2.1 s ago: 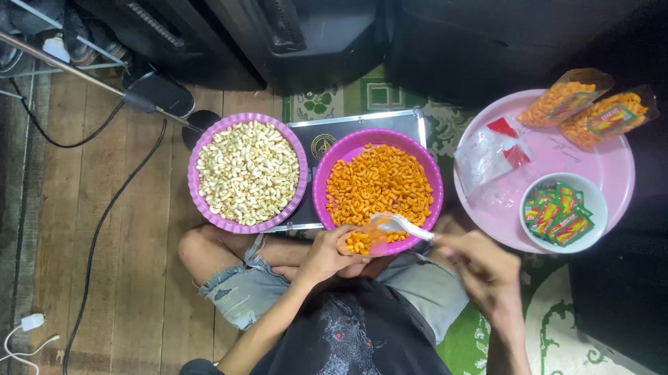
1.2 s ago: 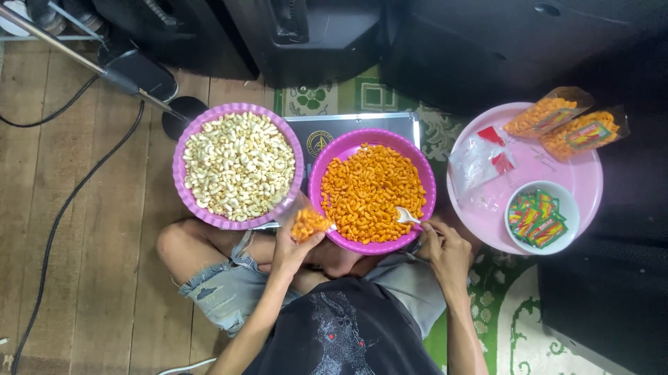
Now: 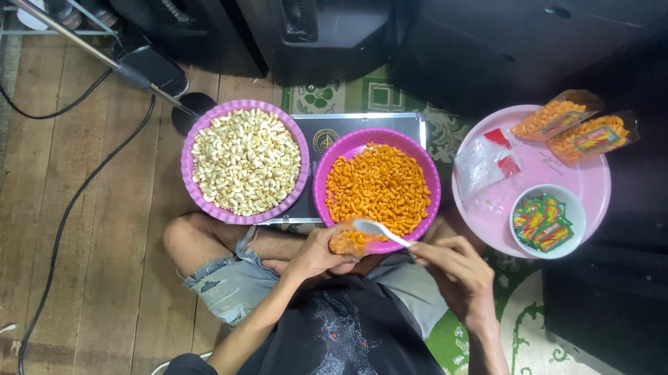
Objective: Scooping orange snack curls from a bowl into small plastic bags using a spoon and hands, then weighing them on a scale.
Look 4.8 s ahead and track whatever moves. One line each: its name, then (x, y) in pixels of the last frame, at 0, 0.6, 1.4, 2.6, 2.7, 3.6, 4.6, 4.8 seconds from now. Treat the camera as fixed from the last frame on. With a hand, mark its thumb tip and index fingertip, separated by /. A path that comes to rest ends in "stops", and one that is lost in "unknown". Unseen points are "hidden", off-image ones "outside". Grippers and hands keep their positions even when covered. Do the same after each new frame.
white plastic spoon: (382, 231) (412, 216) (410, 215) (418, 218) (410, 218) (412, 214) (402, 215) (396, 210)
small clear bag of orange curls: (352, 240) (332, 231) (297, 215) (294, 214) (311, 224) (336, 234) (294, 204) (310, 217)
left hand: (353, 261)/(351, 227) (338, 245)/(330, 224) (318, 224)/(304, 214) (316, 219)/(301, 208) (338, 235)/(323, 218) (348, 257)/(339, 228) (315, 213)/(298, 192) (327, 230)/(316, 209)
right hand: (417, 267)/(412, 249) (430, 229)/(427, 225) (434, 227)/(431, 223) (434, 232)/(431, 227) (427, 230)/(424, 227) (442, 229)/(440, 223) (422, 225)/(421, 223) (414, 220)/(413, 217)

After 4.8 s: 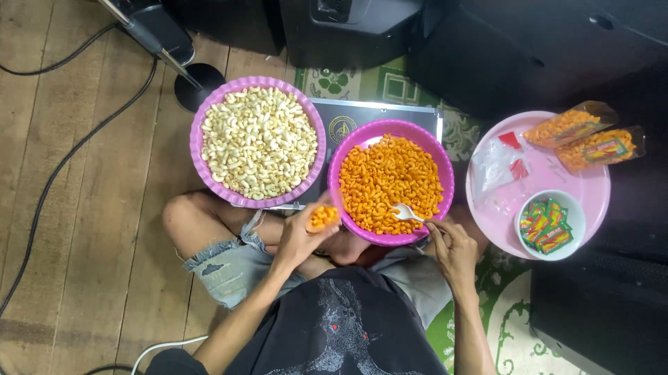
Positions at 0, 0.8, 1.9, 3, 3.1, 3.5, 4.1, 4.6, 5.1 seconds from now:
white plastic spoon: (411, 215) (428, 216) (411, 215) (427, 213) (423, 214) (383, 230) (420, 217) (406, 216) (434, 221)
small clear bag of orange curls: (323, 216) (358, 230) (309, 208) (350, 228) (355, 227) (357, 231) (311, 208) (316, 210) (356, 229)
left hand: (340, 230)/(329, 208) (364, 257)/(356, 226) (336, 216)/(313, 193) (355, 247)/(350, 222) (357, 253)/(352, 223) (362, 255)/(354, 219) (333, 219)/(314, 198) (338, 222)/(320, 200) (361, 257)/(358, 222)
right hand: (429, 227)/(427, 223) (465, 237)/(461, 232) (430, 227)/(426, 223) (461, 231)/(458, 223) (463, 234)/(459, 227) (422, 265)/(414, 244) (436, 233)/(434, 228) (430, 230)/(427, 225) (468, 242)/(466, 233)

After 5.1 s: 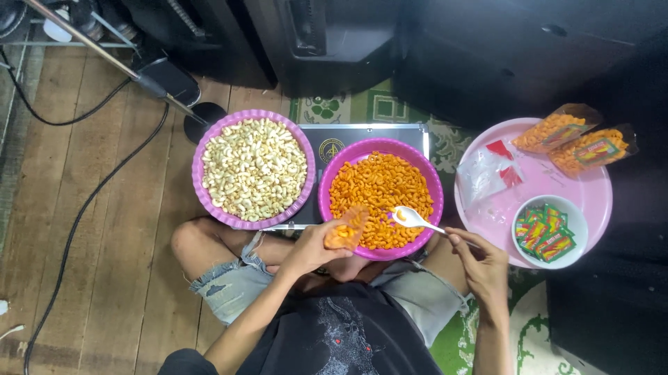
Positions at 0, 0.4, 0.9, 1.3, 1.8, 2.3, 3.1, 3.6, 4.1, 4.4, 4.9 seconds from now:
white plastic spoon: (417, 220) (400, 231) (407, 210) (398, 223) stops
small clear bag of orange curls: (345, 231) (367, 234) (343, 225) (307, 219) (309, 221) (308, 216) (300, 210) (285, 212) (301, 240) (293, 250) (289, 242)
light pink scalloped bowl of pale snacks: (254, 169) (254, 169) (254, 169) (254, 169) (254, 169) (254, 169) (254, 169) (254, 169) (254, 169) (256, 151) (258, 149)
left hand: (351, 258)/(347, 225) (369, 262)/(368, 224) (356, 246)/(346, 219) (325, 225)/(305, 209) (327, 223)/(313, 211) (311, 229)/(287, 212) (294, 223)/(287, 217) (259, 223)/(243, 207) (251, 218)/(237, 211) (256, 214)/(244, 211) (258, 210)/(248, 206)
right hand: (451, 238)/(448, 229) (435, 248)/(424, 240) (444, 231)/(440, 225) (415, 239)/(417, 234) (329, 228)/(314, 217) (324, 216)/(326, 211) (324, 215)/(323, 206) (300, 219)/(297, 216) (310, 214)/(308, 225) (297, 206)/(295, 217) (295, 203)/(293, 216)

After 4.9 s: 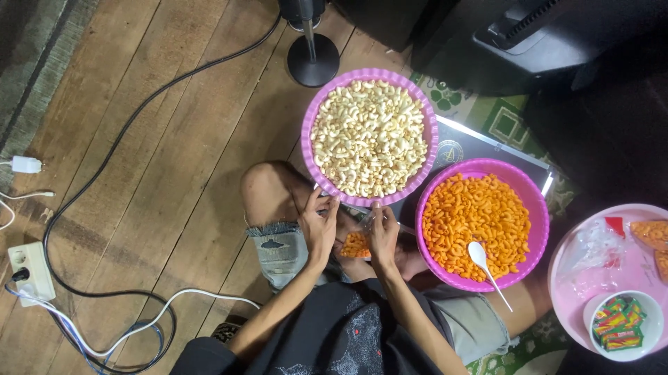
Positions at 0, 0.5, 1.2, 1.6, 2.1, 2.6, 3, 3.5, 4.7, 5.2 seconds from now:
small clear bag of orange curls: (357, 242) (365, 235) (368, 240) (375, 247) (439, 301) (510, 340) (493, 328) (508, 355) (407, 227) (400, 224)
light pink scalloped bowl of pale snacks: (369, 136) (377, 127) (380, 126) (378, 135) stops
magenta bowl of orange curls: (482, 225) (482, 225) (482, 225) (482, 225) (482, 225) (488, 229) (481, 223) (491, 241) stops
left hand: (339, 199)/(326, 187) (345, 190)/(331, 179) (341, 189)/(326, 178) (334, 188)/(324, 183) (391, 222)/(385, 220) (421, 240)/(407, 214) (414, 231)/(409, 209) (422, 227)/(414, 203) (390, 227)/(397, 219) (385, 218)/(398, 206)
right hand: (378, 204)/(368, 215) (380, 194)/(372, 207) (385, 201)/(372, 210) (393, 209)/(380, 216) (462, 256)/(448, 259) (537, 294)/(536, 289) (504, 277)/(497, 279) (513, 297)/(503, 302) (420, 238)/(418, 221) (428, 228)/(430, 224)

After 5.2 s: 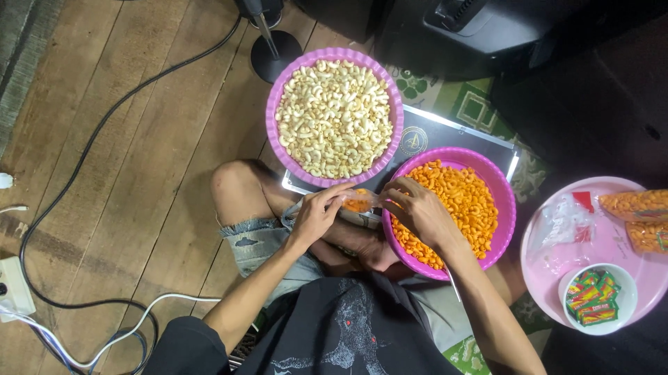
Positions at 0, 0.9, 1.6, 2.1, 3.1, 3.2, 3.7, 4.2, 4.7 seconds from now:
left hand: (343, 197)/(355, 184) (346, 198)/(355, 194) (347, 195)/(353, 197) (362, 213)/(367, 204) (347, 209)/(343, 208) (346, 209)/(343, 208) (344, 214)/(342, 208) (345, 222)/(344, 211) (336, 221)/(343, 205)
right hand: (385, 204)/(387, 200) (379, 208)/(384, 206) (382, 207)/(382, 204) (380, 209)/(378, 209) (376, 211)/(373, 203) (376, 211)/(374, 202) (378, 216)/(378, 206) (380, 220)/(380, 207) (370, 222)/(379, 206)

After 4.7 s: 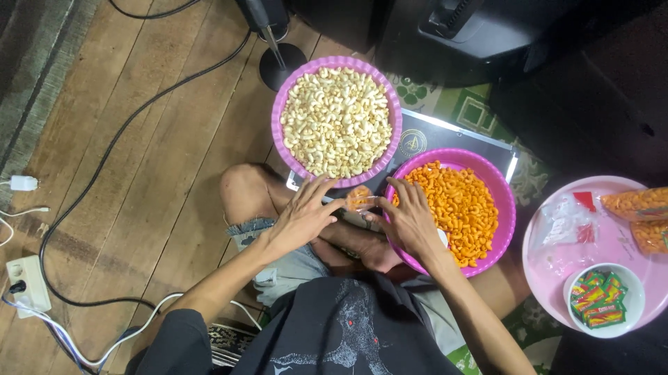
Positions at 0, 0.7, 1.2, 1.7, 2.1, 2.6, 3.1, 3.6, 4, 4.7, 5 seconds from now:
left hand: (337, 216)/(343, 200) (341, 215)/(341, 201) (336, 211)/(340, 196) (341, 212)/(345, 197) (343, 207)/(341, 195) (346, 199)/(349, 186) (352, 197)/(354, 194) (351, 203)/(347, 198) (352, 204)/(351, 191) (347, 205)/(344, 199) (348, 207)/(346, 195)
right hand: (369, 216)/(378, 202) (373, 217)/(377, 201) (376, 213)/(374, 195) (381, 213)/(382, 198) (381, 207)/(378, 198) (383, 205)/(372, 202) (382, 208)/(373, 200) (378, 211)/(377, 201) (387, 207)/(386, 198) (392, 214)/(390, 200) (379, 209)/(384, 193)

